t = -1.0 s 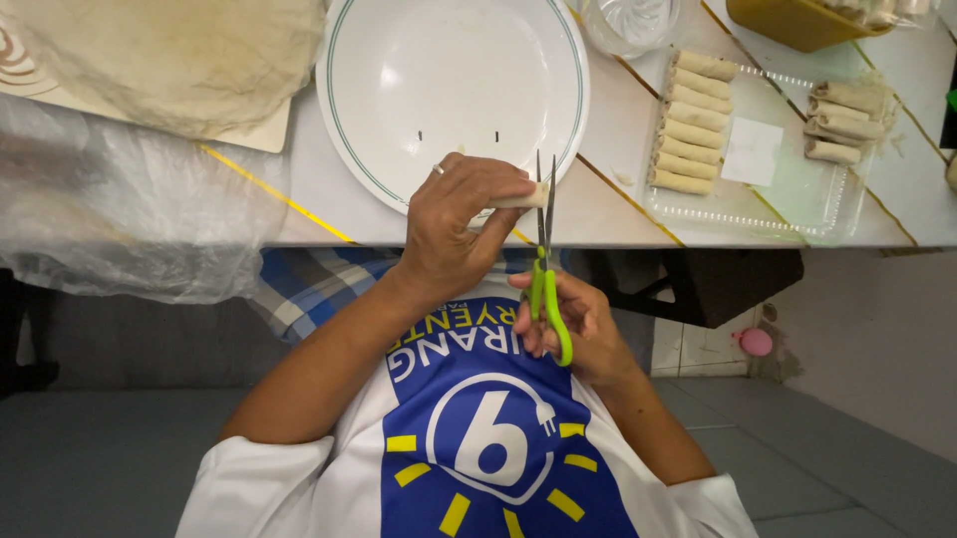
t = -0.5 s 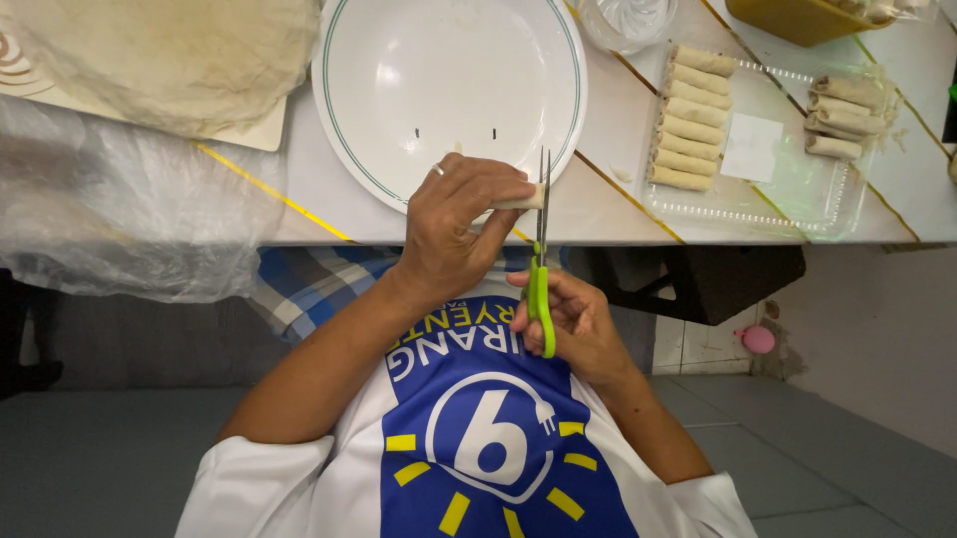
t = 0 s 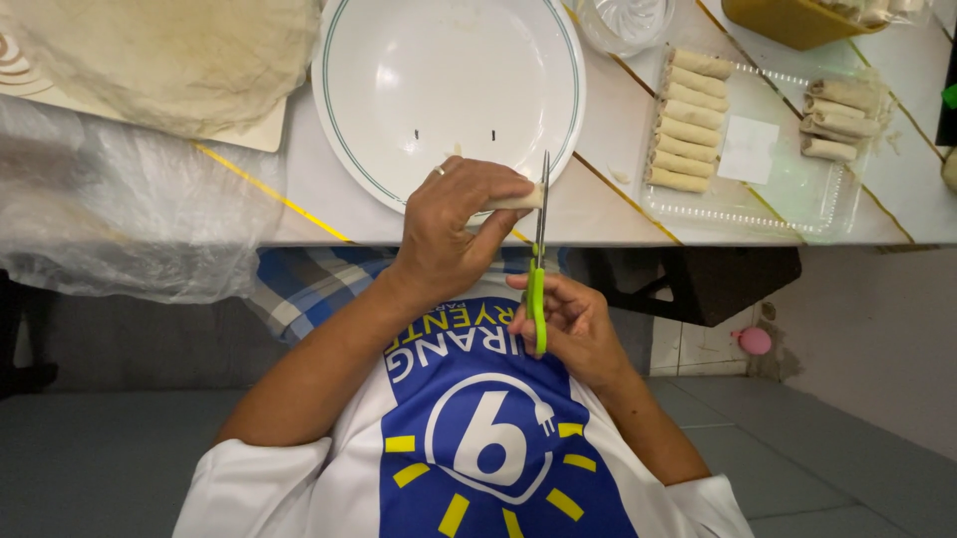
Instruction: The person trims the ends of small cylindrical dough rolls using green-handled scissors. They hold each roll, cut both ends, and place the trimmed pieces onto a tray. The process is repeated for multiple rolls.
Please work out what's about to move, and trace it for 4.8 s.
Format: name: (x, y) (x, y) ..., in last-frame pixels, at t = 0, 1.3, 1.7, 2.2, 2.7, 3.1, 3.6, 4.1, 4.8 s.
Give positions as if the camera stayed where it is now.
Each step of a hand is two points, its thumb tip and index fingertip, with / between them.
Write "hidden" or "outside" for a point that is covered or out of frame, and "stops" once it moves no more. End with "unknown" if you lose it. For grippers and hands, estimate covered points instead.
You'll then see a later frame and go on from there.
green-handled scissors: (540, 257) (536, 262) (540, 263) (539, 259) (559, 250) (548, 258) (539, 259) stops
left hand: (526, 203)/(533, 189) (513, 210)/(522, 185) (521, 214)/(531, 192) (520, 212)/(532, 194) (512, 210)/(526, 183) (516, 220)/(517, 191) (521, 217)/(519, 181) (522, 225)/(522, 193) (526, 225)/(523, 195)
right hand: (517, 329)/(511, 279) (518, 333)/(510, 285) (528, 334)/(512, 282) (515, 325)/(514, 278) (528, 315)/(526, 260) (530, 329)/(519, 274) stops

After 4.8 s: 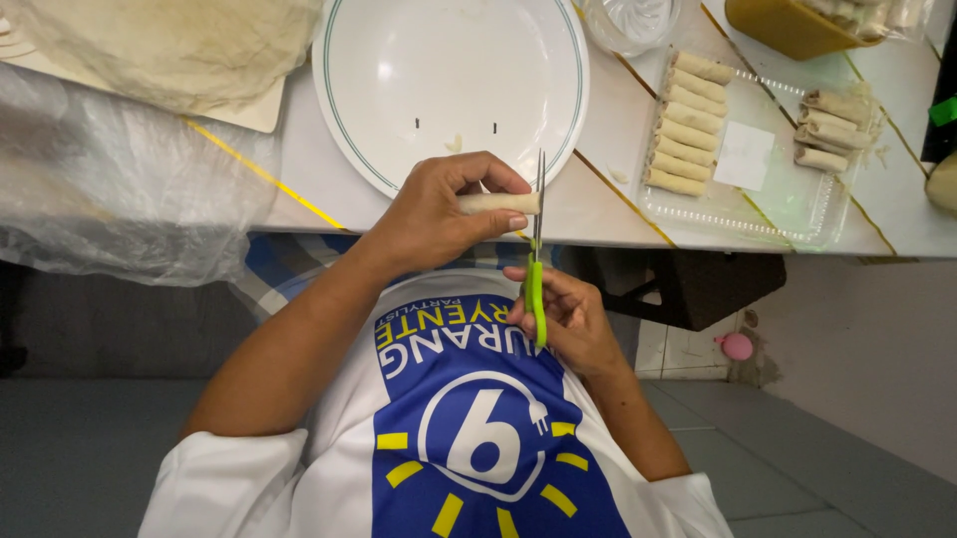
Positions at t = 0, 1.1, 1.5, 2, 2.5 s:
green-handled scissors: (537, 254) (554, 250) (611, 212) (595, 186) (578, 175)
left hand: (527, 222)/(526, 192) (522, 209)/(525, 197) (521, 194)/(527, 185) (515, 208)/(529, 181) (522, 211)/(530, 181)
right hand: (518, 318)/(509, 270) (533, 316)/(526, 265) (591, 266)/(616, 240) (582, 234)/(615, 214) (579, 224)/(588, 210)

